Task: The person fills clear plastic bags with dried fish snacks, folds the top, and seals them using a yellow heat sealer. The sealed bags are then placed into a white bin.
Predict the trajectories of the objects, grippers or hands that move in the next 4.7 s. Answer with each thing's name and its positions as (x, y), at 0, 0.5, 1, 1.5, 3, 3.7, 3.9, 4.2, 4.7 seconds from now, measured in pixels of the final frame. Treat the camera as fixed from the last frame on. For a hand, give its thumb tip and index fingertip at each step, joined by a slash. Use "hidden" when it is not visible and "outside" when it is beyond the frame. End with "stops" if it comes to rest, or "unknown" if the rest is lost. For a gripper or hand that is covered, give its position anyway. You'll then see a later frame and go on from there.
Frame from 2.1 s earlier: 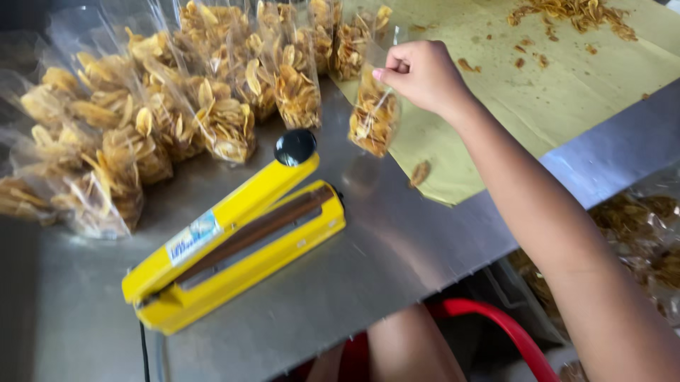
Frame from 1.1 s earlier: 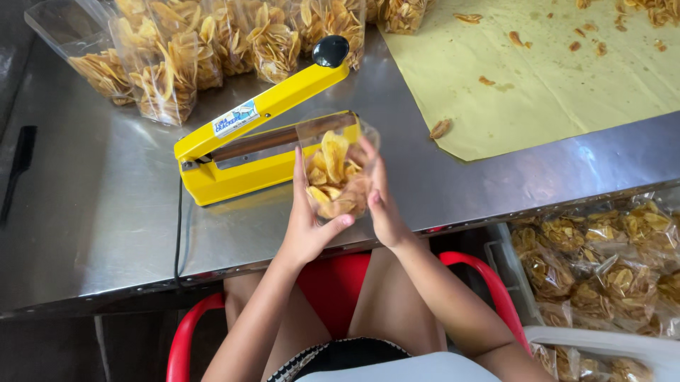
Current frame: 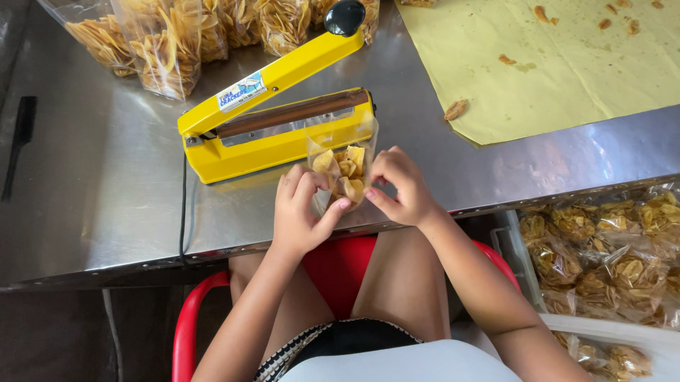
clear plastic bag of dried snacks: (341, 170) (342, 164) (333, 163) (305, 157) (329, 172) (335, 178) (335, 179) (335, 182) (333, 174)
left hand: (345, 198)/(323, 188) (340, 180)/(334, 187) (303, 182)/(295, 182) (316, 199)/(293, 191) (330, 195)/(307, 180) (302, 156)/(300, 148) (298, 160)/(309, 152) (298, 156)/(305, 156) (301, 144)/(306, 144)
right hand: (362, 188)/(374, 180) (372, 172)/(378, 176) (381, 176)/(381, 165) (345, 196)/(351, 173) (355, 187)/(358, 177) (350, 152)/(352, 142) (358, 152)/(352, 143) (351, 156)/(356, 156) (354, 146)/(360, 135)

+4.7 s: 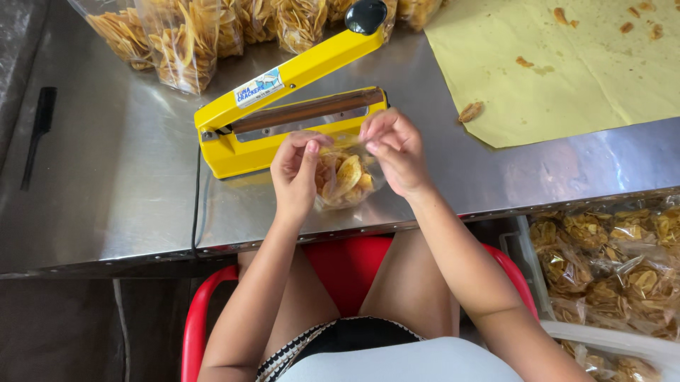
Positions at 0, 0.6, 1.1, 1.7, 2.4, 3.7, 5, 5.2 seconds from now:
left hand: (313, 143)/(319, 143) (318, 153)/(308, 163) (331, 176)/(324, 179) (331, 162)/(325, 168) (334, 157)/(317, 134) (337, 166)/(330, 161) (337, 168)/(325, 136) (337, 163)/(332, 137)
right hand: (367, 147)/(373, 136) (360, 154)/(363, 154) (368, 175)/(369, 175) (372, 163)/(376, 162) (377, 145)/(381, 143) (365, 171)/(363, 161) (377, 162)/(386, 132) (380, 156)/(379, 135)

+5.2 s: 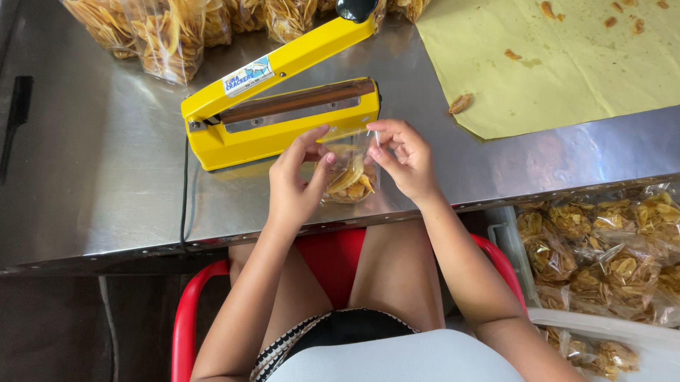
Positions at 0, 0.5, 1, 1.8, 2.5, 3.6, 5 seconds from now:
clear plastic bag of dried snacks: (348, 171) (347, 171) (347, 171) (346, 171) (347, 170) (352, 165) (338, 147)
left hand: (329, 155)/(324, 129) (329, 143)/(327, 128) (327, 141)/(325, 135) (327, 141)/(323, 136) (327, 140)/(323, 135) (326, 125)/(325, 123) (316, 105)/(303, 83)
right hand: (372, 149)/(371, 128) (378, 133)/(376, 121) (376, 132)/(376, 127) (382, 136)/(388, 127) (371, 135)/(370, 133) (400, 115)/(406, 122) (331, 86)/(319, 86)

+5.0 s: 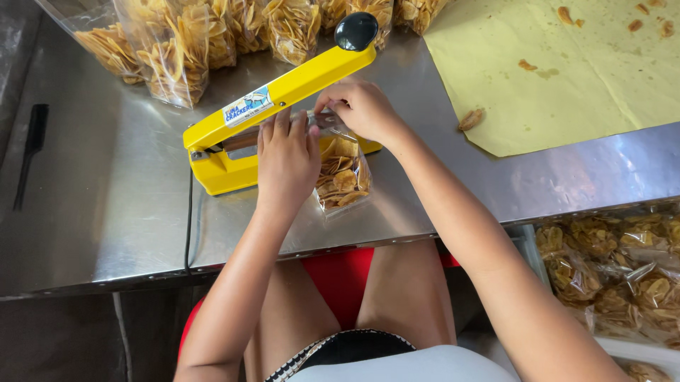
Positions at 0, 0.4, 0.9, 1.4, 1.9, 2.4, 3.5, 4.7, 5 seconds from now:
clear plastic bag of dried snacks: (340, 170) (333, 170) (338, 170) (325, 175) (324, 180) (330, 181) (330, 187) (321, 174) (321, 174)
yellow heat sealer: (278, 127) (278, 127) (278, 127) (278, 127) (278, 127) (278, 127) (294, 150) stops
left hand: (315, 131)/(302, 109) (256, 75)/(275, 68) (300, 111)/(302, 115) (289, 122)/(301, 111) (287, 129)/(308, 112) (291, 128)/(306, 123) (292, 133)/(320, 127) (318, 105)/(303, 90) (288, 136)/(283, 115)
right hand: (333, 108)/(321, 107) (332, 112)/(319, 111) (335, 111)/(325, 108) (328, 106)/(326, 89) (331, 115)/(325, 91) (331, 115)/(330, 93) (314, 88)/(308, 81) (333, 94)/(327, 95) (329, 92)/(324, 91)

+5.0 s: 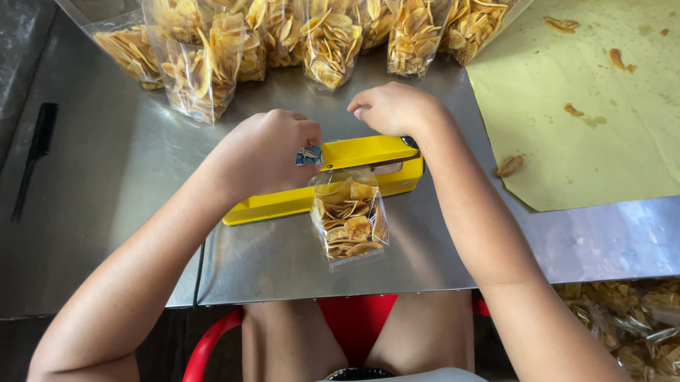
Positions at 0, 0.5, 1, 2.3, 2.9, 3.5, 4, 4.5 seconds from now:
left hand: (316, 173)/(312, 148) (326, 229)/(280, 189) (345, 257)/(323, 209) (348, 258)/(327, 213) (347, 263)/(327, 216) (344, 256)/(324, 211) stops
right hand: (358, 113)/(351, 109) (355, 114)/(351, 108) (359, 104)/(357, 100) (354, 121)/(351, 112) (354, 120)/(353, 112) (342, 81)/(341, 70) (400, 61)/(390, 66) (341, 152)/(346, 143)

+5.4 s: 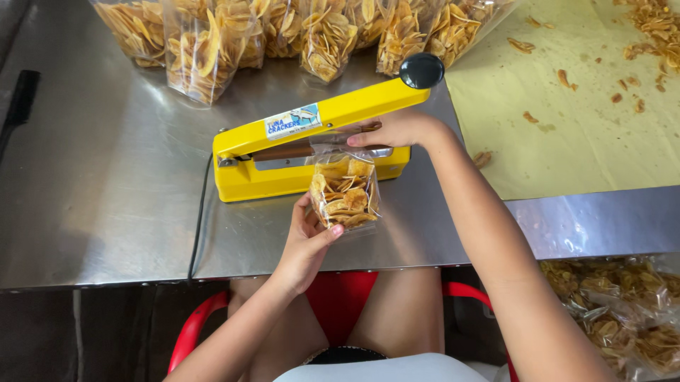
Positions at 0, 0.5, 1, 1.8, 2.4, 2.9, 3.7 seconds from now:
clear plastic bag of dried snacks: (345, 191) (341, 187) (343, 207) (354, 228) (353, 229) (347, 230) (364, 228)
left hand: (340, 226)/(321, 189) (335, 218)/(315, 186) (340, 250)/(306, 190) (354, 224)/(342, 202) (347, 206)/(337, 204) (329, 210)/(315, 204) (354, 226)/(355, 216)
right hand: (352, 143)/(343, 125) (351, 137)/(350, 130) (365, 164)/(367, 160) (375, 194)/(379, 195) (372, 204)/(375, 204) (374, 204)/(378, 201) (381, 216)/(376, 204)

